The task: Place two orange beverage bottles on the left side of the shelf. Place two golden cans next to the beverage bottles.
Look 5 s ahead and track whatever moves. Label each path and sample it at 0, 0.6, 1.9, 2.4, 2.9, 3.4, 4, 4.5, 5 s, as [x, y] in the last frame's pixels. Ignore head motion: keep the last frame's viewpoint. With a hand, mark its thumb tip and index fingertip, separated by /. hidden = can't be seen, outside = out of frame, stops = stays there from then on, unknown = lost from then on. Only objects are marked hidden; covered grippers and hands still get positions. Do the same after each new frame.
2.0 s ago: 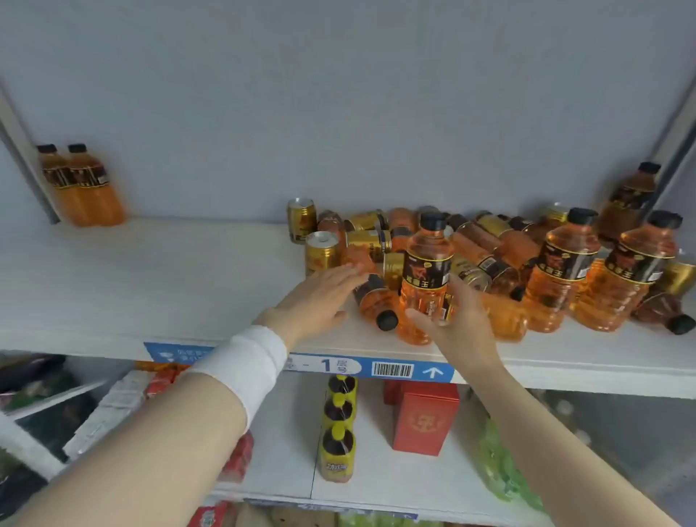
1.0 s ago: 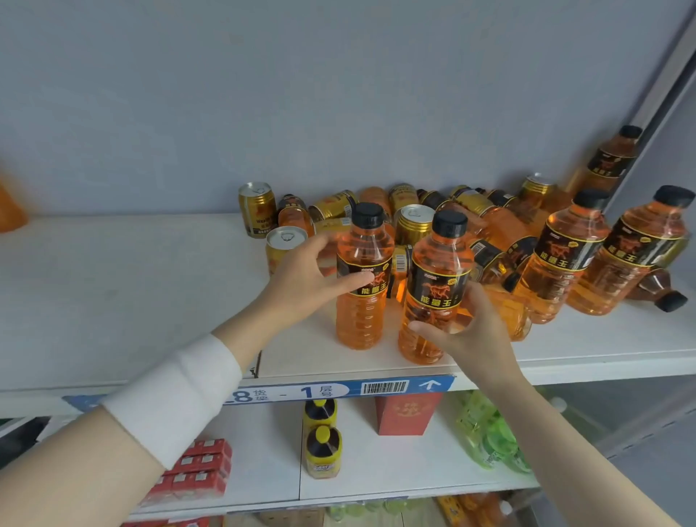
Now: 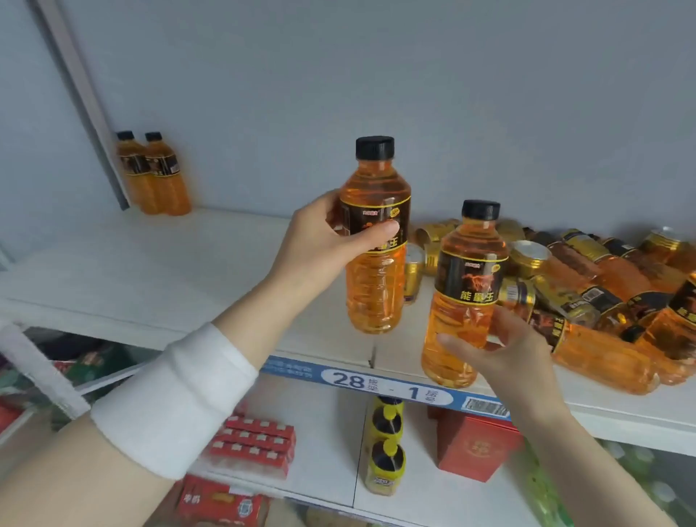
orange beverage bottle: [375, 239] [133, 229] [190, 178] stops
orange beverage bottle: [465, 296] [214, 236] [223, 180] stops
left hand: [400, 225]/[381, 202] [139, 216]/[140, 195] [193, 171]/[198, 157] [192, 173]/[197, 162] [174, 145]/[174, 111] [235, 189]/[239, 153] [373, 265]/[378, 227] [381, 234]/[361, 204] [380, 224]/[360, 208]
right hand: [435, 337]/[455, 312] [198, 264]/[222, 250] [210, 198]/[236, 185] [209, 199]/[237, 186] [230, 192]/[255, 170] [283, 221]/[306, 186] [412, 295]/[456, 256] [381, 281]/[422, 246] [381, 287]/[414, 267]

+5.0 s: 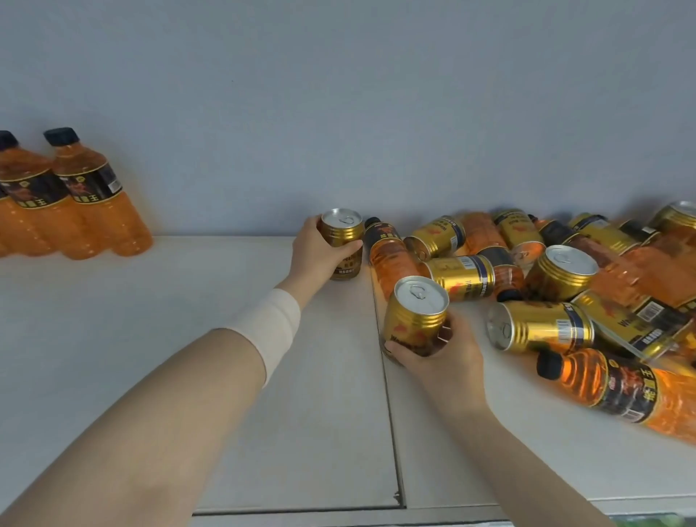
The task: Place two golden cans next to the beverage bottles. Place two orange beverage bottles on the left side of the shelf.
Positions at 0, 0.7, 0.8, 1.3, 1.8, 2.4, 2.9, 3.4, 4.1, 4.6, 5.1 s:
golden can: [343, 242] [191, 233] [184, 234] [181, 233] [173, 229] stops
golden can: [415, 316] [263, 260] [252, 250] [228, 234] [223, 228] stops
orange beverage bottle: [389, 256] [389, 256] [389, 256] [389, 256] [389, 256] [389, 256] [389, 256] [389, 256] [403, 264] [384, 270] [408, 269]
orange beverage bottle: [636, 391] [636, 391] [636, 391] [636, 391] [636, 391] [636, 391] [636, 391] [636, 391] [659, 413] [650, 402] [640, 390]
left hand: [362, 240]/[329, 217] [190, 233]/[187, 205] [183, 237]/[183, 206] [177, 242]/[178, 205] [173, 238]/[174, 202] [170, 215]/[152, 148] [385, 255]/[372, 190] [577, 344]/[558, 277] [442, 264]/[408, 250] [405, 238]/[371, 245] [442, 267]/[414, 243]
right hand: [386, 346]/[425, 306] [248, 284]/[283, 251] [238, 272]/[272, 241] [217, 257]/[246, 228] [213, 251]/[241, 222] [256, 244]/[288, 200] [475, 276]/[491, 219] [653, 388]/[664, 314] [641, 445]/[632, 368] unknown

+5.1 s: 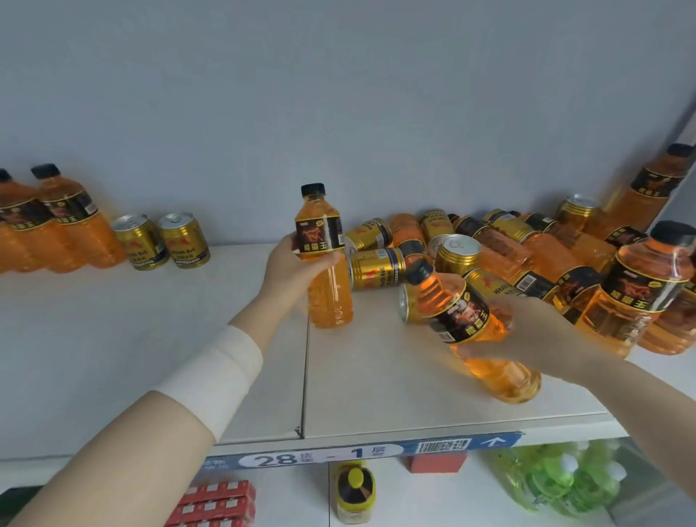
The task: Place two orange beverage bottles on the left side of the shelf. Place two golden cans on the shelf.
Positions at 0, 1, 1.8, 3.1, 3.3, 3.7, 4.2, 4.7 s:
orange beverage bottle: [324, 259] [337, 286] outside outside outside outside outside hidden
orange beverage bottle: [473, 331] [445, 308] [17, 288] outside outside stops
golden can: [411, 303] [411, 303] [411, 303] [411, 303] [411, 303] [411, 303] [411, 303] [425, 304]
left hand: [342, 253]/[324, 237] [354, 282]/[321, 251] outside outside outside outside [282, 314]/[267, 267] [373, 302]/[351, 252]
right hand: [444, 344]/[457, 308] [421, 349]/[439, 306] outside/[30, 288] outside/[11, 242] outside/[25, 243] [86, 305]/[113, 253] [343, 350]/[374, 286] [422, 323]/[423, 260]

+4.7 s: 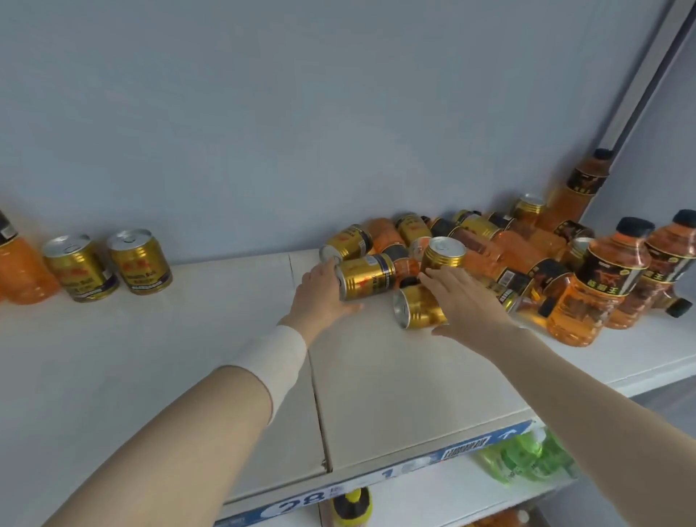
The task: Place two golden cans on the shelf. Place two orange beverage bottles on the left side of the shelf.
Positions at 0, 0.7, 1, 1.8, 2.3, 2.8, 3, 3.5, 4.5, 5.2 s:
golden can: [364, 276] [330, 281] [325, 297] [220, 257] [205, 254] stops
golden can: [422, 306] [398, 302] [398, 303] [282, 268] [265, 250] stops
orange beverage bottle: [599, 283] [599, 283] [599, 283] [599, 283] [599, 283] [599, 283] [599, 283] [599, 283] [614, 282] [649, 291]
left hand: [371, 310]/[340, 260] [341, 290]/[326, 247] [338, 304]/[319, 256] [235, 260]/[213, 228] [215, 264]/[198, 234] [225, 262]/[203, 238] [223, 264]/[183, 221] [350, 262]/[326, 215] [638, 290]/[585, 253] [676, 293]/[615, 254]
right hand: [425, 326]/[418, 264] [387, 319]/[402, 275] [385, 324]/[405, 277] [266, 288]/[290, 255] [257, 270]/[275, 238] [260, 271]/[277, 239] [257, 276]/[286, 242] [417, 288]/[414, 237] [633, 302]/[652, 268] [639, 302]/[639, 279]

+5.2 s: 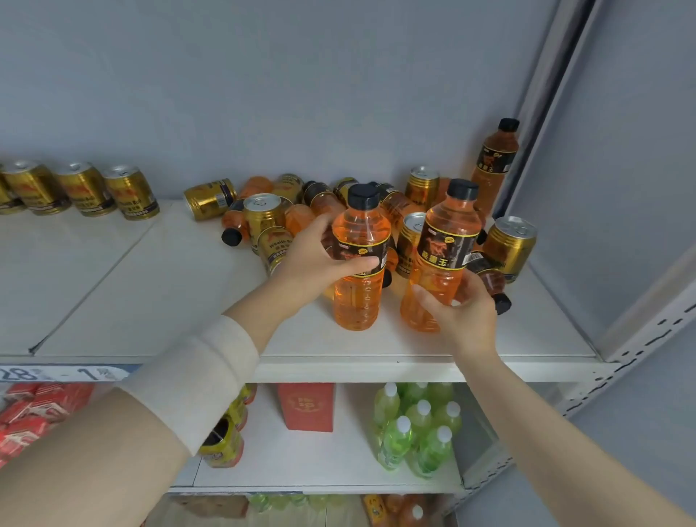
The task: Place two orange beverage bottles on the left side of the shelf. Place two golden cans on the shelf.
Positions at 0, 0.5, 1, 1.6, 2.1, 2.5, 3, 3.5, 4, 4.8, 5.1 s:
orange beverage bottle: [360, 259] [117, 251] outside outside outside outside stops
orange beverage bottle: [442, 258] [247, 241] outside outside outside outside outside stops
golden can: [264, 218] [264, 218] [264, 218] [264, 218] [264, 218] [264, 218] [264, 218] [264, 218] [264, 215] [247, 206] [155, 182]
golden can: [276, 250] [276, 250] [276, 250] [276, 250] [276, 250] [276, 250] [276, 250] [276, 250] [281, 258] [307, 248] [254, 202]
left hand: [385, 265]/[362, 219] [137, 236]/[112, 197] outside outside outside outside outside [11, 193]/[12, 144] [249, 227]/[242, 183] [250, 202]/[241, 179] [152, 170]/[139, 142]
right hand: [413, 283]/[447, 263] [222, 289]/[235, 262] outside outside outside outside outside [100, 250]/[138, 202] [247, 268]/[298, 230] [274, 251]/[316, 237] [231, 199]/[230, 209]

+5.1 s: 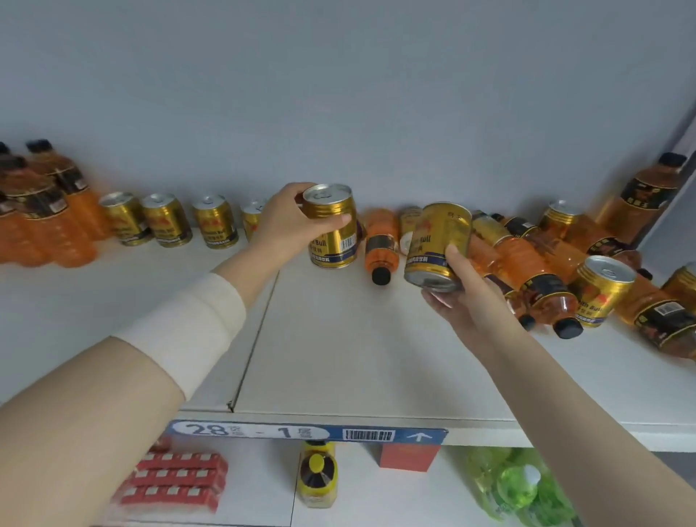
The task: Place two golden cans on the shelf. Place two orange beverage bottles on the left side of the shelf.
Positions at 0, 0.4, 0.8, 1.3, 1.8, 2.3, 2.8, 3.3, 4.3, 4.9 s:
golden can: [331, 225] [126, 241] [83, 250] [92, 250] [95, 248] [100, 252] stops
golden can: [437, 247] [229, 247] [162, 256] [147, 250] [155, 251] [139, 248] stops
orange beverage bottle: [381, 243] [381, 243] [381, 243] [381, 243] [381, 243] [380, 240] [379, 237] [378, 241] [390, 231] [382, 231]
orange beverage bottle: [495, 277] [495, 277] [495, 277] [495, 277] [495, 277] [495, 277] [465, 277] [469, 287] [446, 242] [448, 242]
left hand: [348, 216]/[323, 186] [147, 231]/[130, 199] [96, 247]/[83, 215] [100, 250]/[90, 220] [102, 250]/[82, 216] [177, 217]/[168, 180] [395, 266]/[364, 240] [388, 272]/[360, 244] [411, 189]/[392, 186] [408, 214]/[384, 195]
right hand: [441, 250]/[431, 258] [226, 237]/[217, 247] [138, 260]/[168, 249] [129, 266]/[154, 238] [133, 271]/[170, 239] [280, 240]/[298, 196] [460, 298]/[496, 265] [469, 308]/[493, 272] [431, 229]/[461, 186] [430, 253]/[454, 239]

